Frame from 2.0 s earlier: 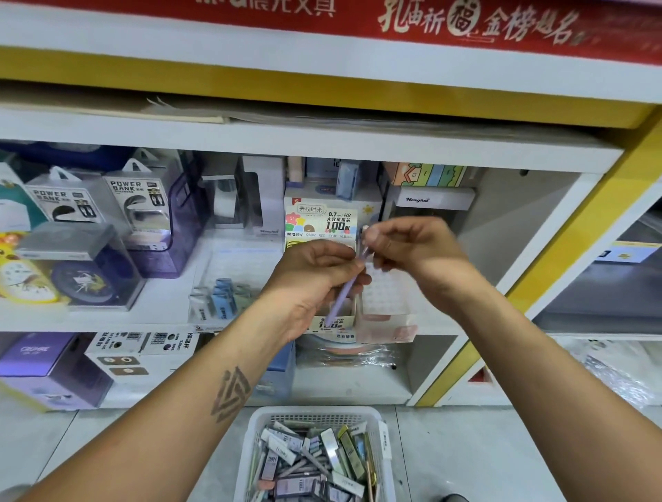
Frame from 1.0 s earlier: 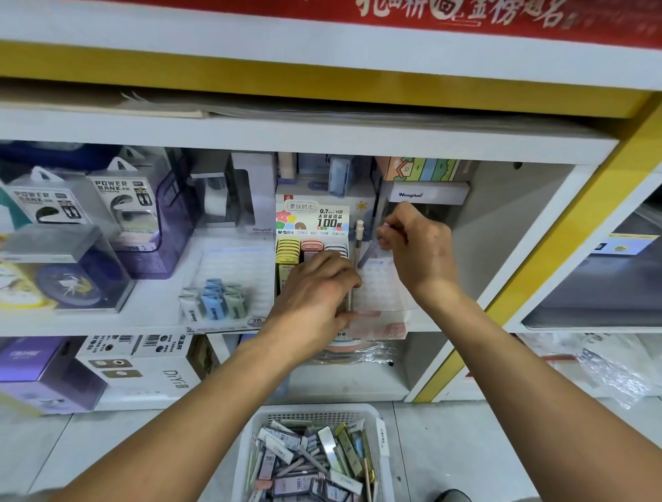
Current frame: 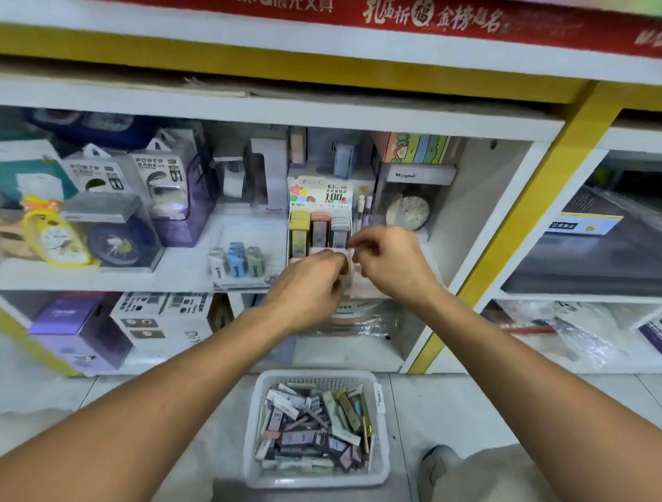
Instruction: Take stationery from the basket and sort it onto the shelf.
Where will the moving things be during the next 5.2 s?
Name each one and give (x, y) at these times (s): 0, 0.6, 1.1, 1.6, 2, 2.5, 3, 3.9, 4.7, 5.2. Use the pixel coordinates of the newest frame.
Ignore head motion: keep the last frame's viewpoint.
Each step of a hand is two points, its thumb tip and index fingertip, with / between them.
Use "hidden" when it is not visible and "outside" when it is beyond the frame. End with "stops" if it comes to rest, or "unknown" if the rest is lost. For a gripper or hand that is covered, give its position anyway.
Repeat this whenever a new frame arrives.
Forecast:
bunch of pencils and lead cases: hidden hidden hidden hidden (307, 405) (317, 382) (316, 369) (289, 257) stops
pink-capped lead case: hidden hidden hidden hidden hidden hidden (326, 371) (336, 248) (324, 223) (318, 225)
purple mechanical pencil: hidden hidden hidden hidden hidden hidden (308, 371) (289, 263) (281, 260) (282, 259)
left hand: (333, 289)/(340, 282) (273, 453)/(278, 444) (290, 417)/(293, 390) (306, 428)/(304, 395) (303, 421)/(304, 404) (318, 399)/(321, 383) (330, 372)/(334, 356) (301, 251)/(301, 240) (295, 250)/(298, 239) (296, 248)/(301, 236)
right hand: (363, 257)/(344, 254) (346, 454)/(348, 441) (343, 434)/(339, 409) (343, 438)/(340, 418) (347, 436)/(341, 415) (356, 424)/(343, 406) (336, 381)/(334, 367) (353, 218)/(358, 216) (331, 207)/(332, 198) (329, 212)/(320, 209)

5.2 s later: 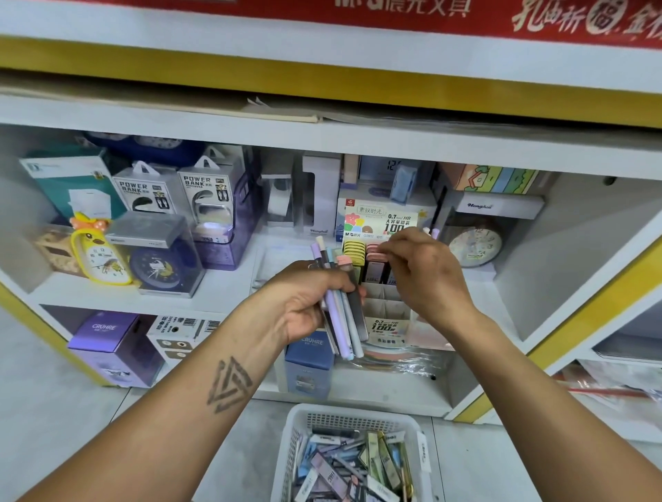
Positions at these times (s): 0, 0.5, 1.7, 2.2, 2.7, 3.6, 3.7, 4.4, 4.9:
bunch of pencils and lead cases: (338, 300) (340, 294) (339, 299) (335, 299) (295, 278) (242, 283) (241, 283) (258, 267) (303, 251)
pink-capped lead case: (352, 297) (382, 285) (377, 266) hidden hidden hidden hidden hidden hidden
small green lead case: hidden (343, 265) (349, 271) (363, 273) (337, 279) (307, 264) (305, 270) hidden hidden
blue mechanical pencil: hidden hidden hidden hidden hidden hidden hidden (269, 270) (316, 257)
purple mechanical pencil: (333, 306) (338, 301) (336, 305) (335, 307) (293, 287) (241, 288) (241, 288) (257, 270) (305, 261)
left hand: (351, 295)/(356, 280) (352, 289)/(355, 279) (350, 295)/(352, 285) (349, 293)/(356, 284) (311, 269)/(311, 262) (252, 267)/(248, 259) (253, 269)/(249, 260) (272, 251)/(267, 243) (315, 236)/(312, 229)
right hand: (390, 252)/(379, 247) (390, 248)/(400, 253) (386, 258)/(386, 254) (374, 256)/(377, 254) (339, 297)/(329, 265) (314, 263)/(308, 258) (312, 268)/(308, 260) (303, 262)/(295, 268) (347, 266)/(346, 265)

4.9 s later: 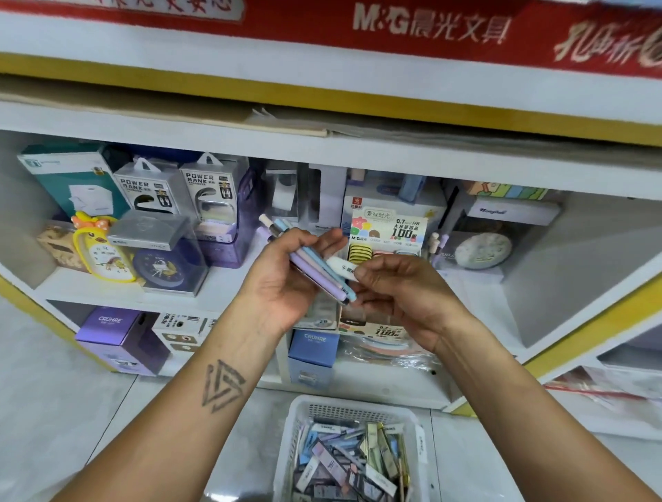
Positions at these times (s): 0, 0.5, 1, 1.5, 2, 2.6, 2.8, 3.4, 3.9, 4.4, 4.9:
bunch of pencils and lead cases: (309, 261) (350, 277) (348, 291) (296, 280) (243, 278) (218, 284) (213, 285) (237, 289) (329, 296) (385, 309) (399, 310)
small white lead case: (344, 269) (387, 269) (422, 268) (360, 278) (323, 283) (269, 273) (263, 279) hidden hidden hidden hidden
blue mechanical pencil: (323, 267) hidden hidden hidden hidden hidden hidden (211, 291) (341, 305) (495, 259) (481, 266)
pale pink mechanical pencil: hidden hidden hidden hidden hidden (221, 282) (217, 283) (238, 286) (334, 296) (391, 308) (407, 311)
purple mechanical pencil: (311, 271) (354, 290) (347, 300) (294, 276) (241, 276) (211, 288) (207, 289) (225, 292) (318, 299) (378, 308) (393, 311)
left hand: (322, 244)/(319, 239) (374, 256)/(371, 253) (380, 269)/(370, 265) (317, 243)/(315, 251) (260, 238)/(255, 248) (234, 249)/(232, 255) (230, 251)/(228, 256) (257, 256)/(266, 260) (363, 270)/(368, 275) (414, 285)/(416, 288) (429, 295)/(430, 293)
right hand: (353, 277)/(353, 275) (390, 287)/(391, 271) (435, 254)/(428, 249) (380, 271)/(378, 262) (344, 271)/(340, 262) (283, 267)/(279, 259) (272, 270)/(270, 270) (274, 255)/(265, 254) (358, 254)/(357, 265) (515, 228)/(524, 220) (477, 252)/(475, 247)

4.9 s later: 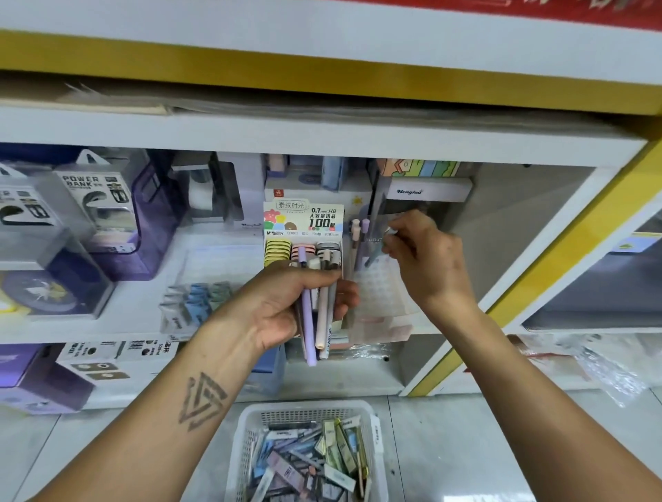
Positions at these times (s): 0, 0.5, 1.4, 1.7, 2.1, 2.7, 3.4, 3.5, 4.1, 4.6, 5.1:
bunch of pencils and lead cases: (314, 305) (307, 309) (316, 310) (314, 311) (314, 312) (304, 313) (307, 314) (308, 314) (302, 282) (320, 294) (318, 305)
blue mechanical pencil: (378, 249) (360, 244) (369, 241) stops
grey mechanical pencil: hidden (327, 305) (388, 246) (383, 252) hidden hidden hidden hidden (382, 238) stops
pale pink mechanical pencil: (323, 305) (309, 316) (329, 313) (326, 314) (330, 309) (369, 258) (352, 240) (351, 233) (354, 249) stops
purple mechanical pencil: (307, 307) (298, 314) (308, 312) (305, 315) (305, 316) (301, 314) (311, 317) (311, 319) (325, 292) (393, 239) (366, 252)
small white lead case: hidden hidden (319, 290) (317, 291) (321, 290) hidden hidden hidden hidden (323, 277) (325, 289)
white-capped dark lead case: hidden hidden hidden hidden hidden hidden (298, 309) (298, 309) (300, 289) (315, 306) (311, 314)
left hand: (342, 285)/(347, 283) (336, 287)/(341, 283) (336, 293)/(348, 285) (335, 295)/(341, 286) (343, 292)/(352, 282) (333, 280)/(339, 282) (333, 288)/(343, 282) (335, 286)/(343, 280) (292, 230)/(308, 243) (321, 253)/(327, 256) (327, 269)/(336, 274)
right hand: (393, 234)/(390, 229) (380, 229)/(375, 214) (407, 224)/(410, 220) (401, 230)/(399, 235) (355, 239)/(355, 236) (379, 234)/(386, 222) (363, 242)/(358, 236) (354, 237)/(355, 233) (336, 314)/(319, 264) (398, 229)/(408, 196) (377, 238)/(380, 229)

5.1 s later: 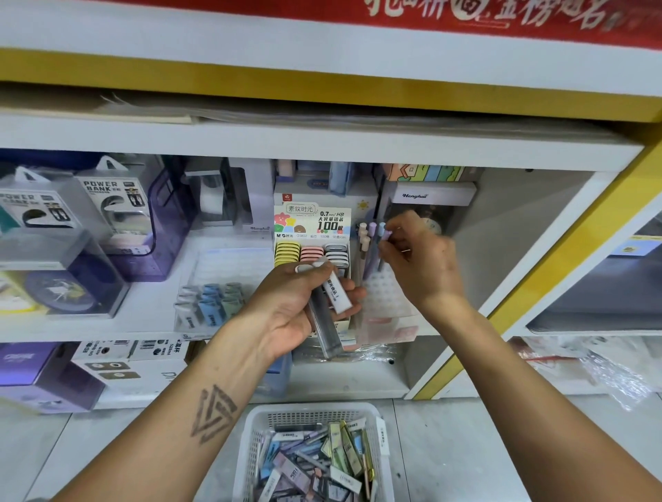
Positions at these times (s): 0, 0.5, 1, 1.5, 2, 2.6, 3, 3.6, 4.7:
small white lead case: (334, 289) (352, 282) (343, 264) (272, 267) (232, 264) (195, 283) (194, 285) (192, 287) hidden
white-capped dark lead case: (321, 314) (326, 313) (296, 315) (215, 315) (123, 281) hidden hidden hidden (158, 320)
left hand: (336, 270)/(345, 275) (351, 279)/(363, 269) (328, 263)/(340, 277) (253, 283)/(248, 275) (151, 295)/(148, 290) (151, 322)/(180, 283) (143, 327)/(176, 280) (139, 331)/(178, 281) (188, 318)/(205, 280)
right hand: (384, 240)/(387, 232) (350, 252)/(348, 255) (361, 245)/(359, 236) (287, 271)/(278, 252) (242, 245)/(237, 236) (194, 272)/(190, 266) (191, 273)/(189, 275) (182, 277)/(178, 277) (168, 267)/(161, 255)

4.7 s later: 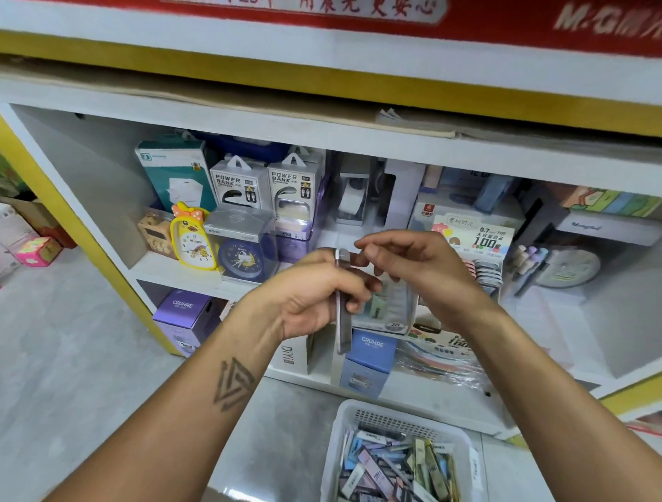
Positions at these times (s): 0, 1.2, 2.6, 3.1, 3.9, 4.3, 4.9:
white-capped dark lead case: (342, 301) (558, 292) (505, 272) (491, 271) (473, 284) stops
left hand: (370, 305)/(388, 274) (534, 356)/(534, 346) (435, 273)/(450, 260) (416, 295)/(443, 261) (424, 292)/(446, 262) (439, 362)/(449, 362) outside/(384, 491)
right hand: (366, 257)/(358, 246) (608, 268)/(607, 259) (556, 255)/(561, 247) (518, 248)/(519, 239) (520, 273)/(497, 257) (503, 358)/(477, 353) outside

